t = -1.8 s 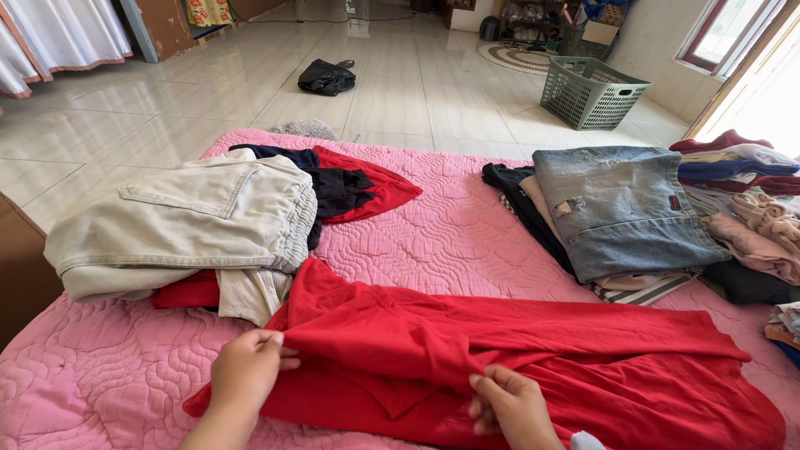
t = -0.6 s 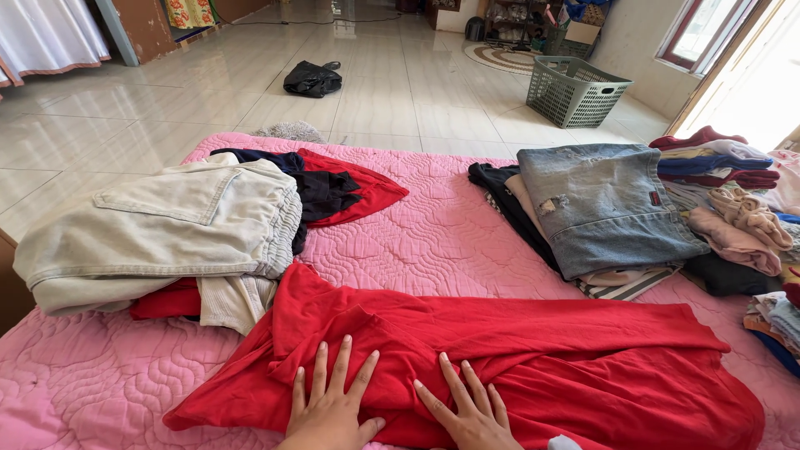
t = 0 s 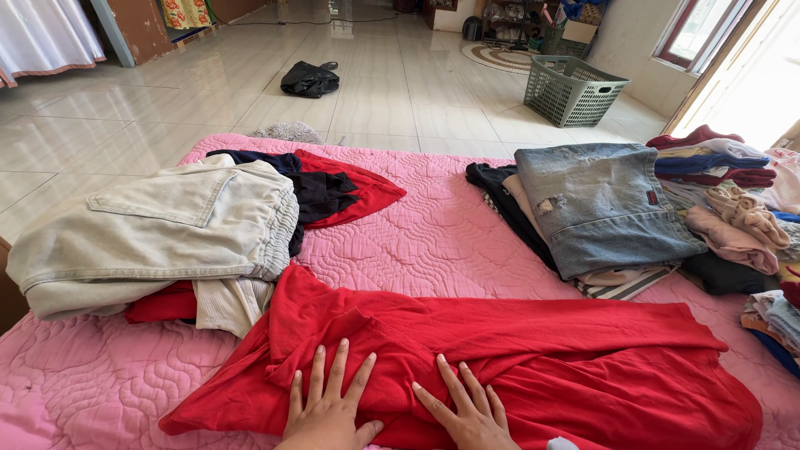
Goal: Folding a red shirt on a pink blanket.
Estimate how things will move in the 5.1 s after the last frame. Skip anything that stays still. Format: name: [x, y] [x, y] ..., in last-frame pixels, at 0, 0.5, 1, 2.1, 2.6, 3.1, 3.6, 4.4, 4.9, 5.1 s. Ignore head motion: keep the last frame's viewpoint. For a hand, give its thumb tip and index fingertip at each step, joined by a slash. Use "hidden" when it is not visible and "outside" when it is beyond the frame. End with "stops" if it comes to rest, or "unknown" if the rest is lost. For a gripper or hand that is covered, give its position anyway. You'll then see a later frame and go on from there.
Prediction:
red T-shirt with white logo: [475, 363] [472, 362] [478, 364] [455, 360] [468, 348] [512, 356] [430, 360] [421, 373] [429, 365] [426, 369]
right hand: [425, 442]/[415, 386] outside/[417, 379] outside/[435, 371] [493, 383]/[482, 384] [660, 387]/[681, 361] outside [422, 399]/[413, 300] [432, 420]/[434, 335] [359, 442]/[337, 362] outside/[334, 370]

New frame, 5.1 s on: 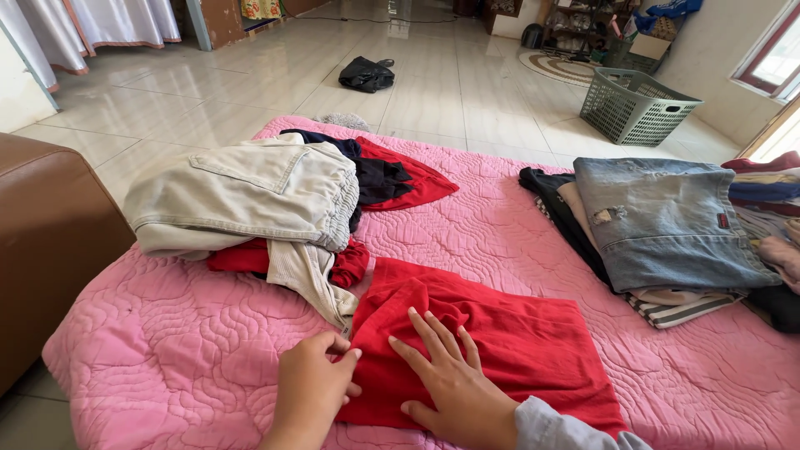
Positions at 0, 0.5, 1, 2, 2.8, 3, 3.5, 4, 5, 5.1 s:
red T-shirt with white logo: [475, 350] [476, 350] [474, 347] [476, 349] [471, 347] [466, 349] [475, 348] [474, 355] [497, 278] [520, 218]
left hand: [360, 348]/[353, 353] [365, 346]/[362, 354] [370, 349]/[366, 357] [371, 343]/[362, 343] [372, 350]/[373, 347] [366, 362]/[359, 339] [364, 327]/[359, 292] [440, 379]/[424, 312] [415, 264]/[406, 247] [416, 233]/[409, 214]
right hand: [405, 414]/[390, 337] [425, 419]/[414, 333] [432, 434]/[420, 356] [430, 436]/[419, 366] [415, 322]/[417, 290] [397, 315]/[410, 297] [413, 299]/[421, 264] [529, 362]/[536, 323] [630, 281]/[618, 271] [671, 255]/[655, 243]

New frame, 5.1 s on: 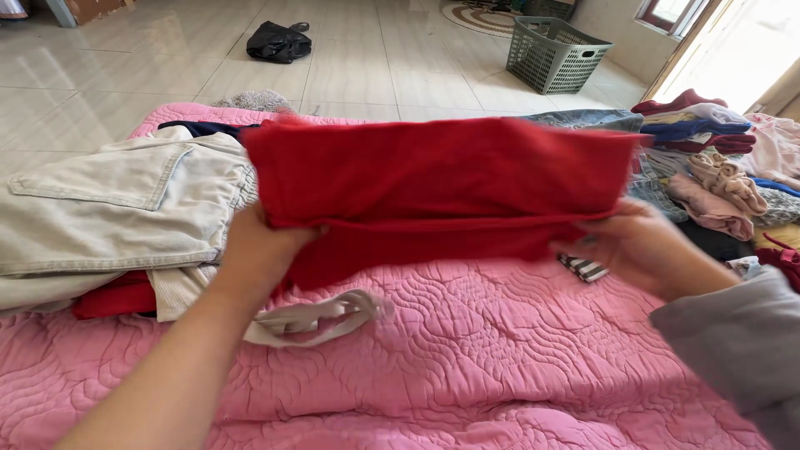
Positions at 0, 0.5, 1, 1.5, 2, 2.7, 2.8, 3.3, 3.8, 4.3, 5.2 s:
red T-shirt with white logo: [431, 200] [422, 331] [424, 327] [418, 332] [420, 329] [423, 328] [426, 328] [441, 281] [427, 251] [428, 258] [424, 264]
left hand: [317, 236]/[308, 214] [274, 337]/[276, 329] [287, 340]/[282, 331] [283, 375]/[279, 375] [278, 337]/[273, 312] [383, 407]/[409, 319] [385, 402]/[414, 323] [372, 324]/[368, 286] [374, 301]/[369, 306] [370, 322]/[368, 327] [343, 334]/[340, 333]
right hand: [585, 218]/[570, 206] [574, 317]/[563, 315] [545, 325]/[546, 327] [542, 333]/[545, 342] [515, 312]/[537, 273] [502, 277]/[513, 259] [505, 271]/[529, 258] [504, 197]/[485, 201] [526, 311]/[527, 304] [524, 307]/[524, 312] [536, 327]/[534, 321]

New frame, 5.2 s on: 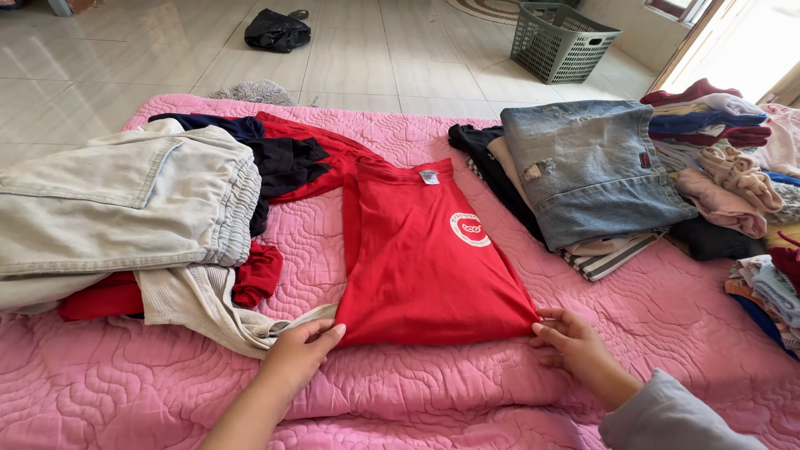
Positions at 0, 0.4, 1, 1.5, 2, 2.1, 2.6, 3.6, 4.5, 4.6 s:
red T-shirt with white logo: [425, 260] [427, 259] [428, 260] [428, 258] [447, 318] [448, 321] [451, 318] [452, 300] [391, 13] [354, 47]
left hand: [342, 331]/[339, 330] [336, 338]/[340, 347] [365, 421]/[348, 340] [371, 325]/[345, 313] [387, 370]/[379, 381] [380, 330]/[376, 349] [366, 245]/[380, 260] [355, 214]/[354, 226] unknown
right hand: [539, 326]/[537, 319] [538, 331]/[533, 323] [494, 388]/[527, 315] [512, 309]/[535, 293] [537, 330]/[538, 341] [516, 284]/[513, 302] [477, 216]/[458, 231] [493, 201]/[466, 201] outside outside

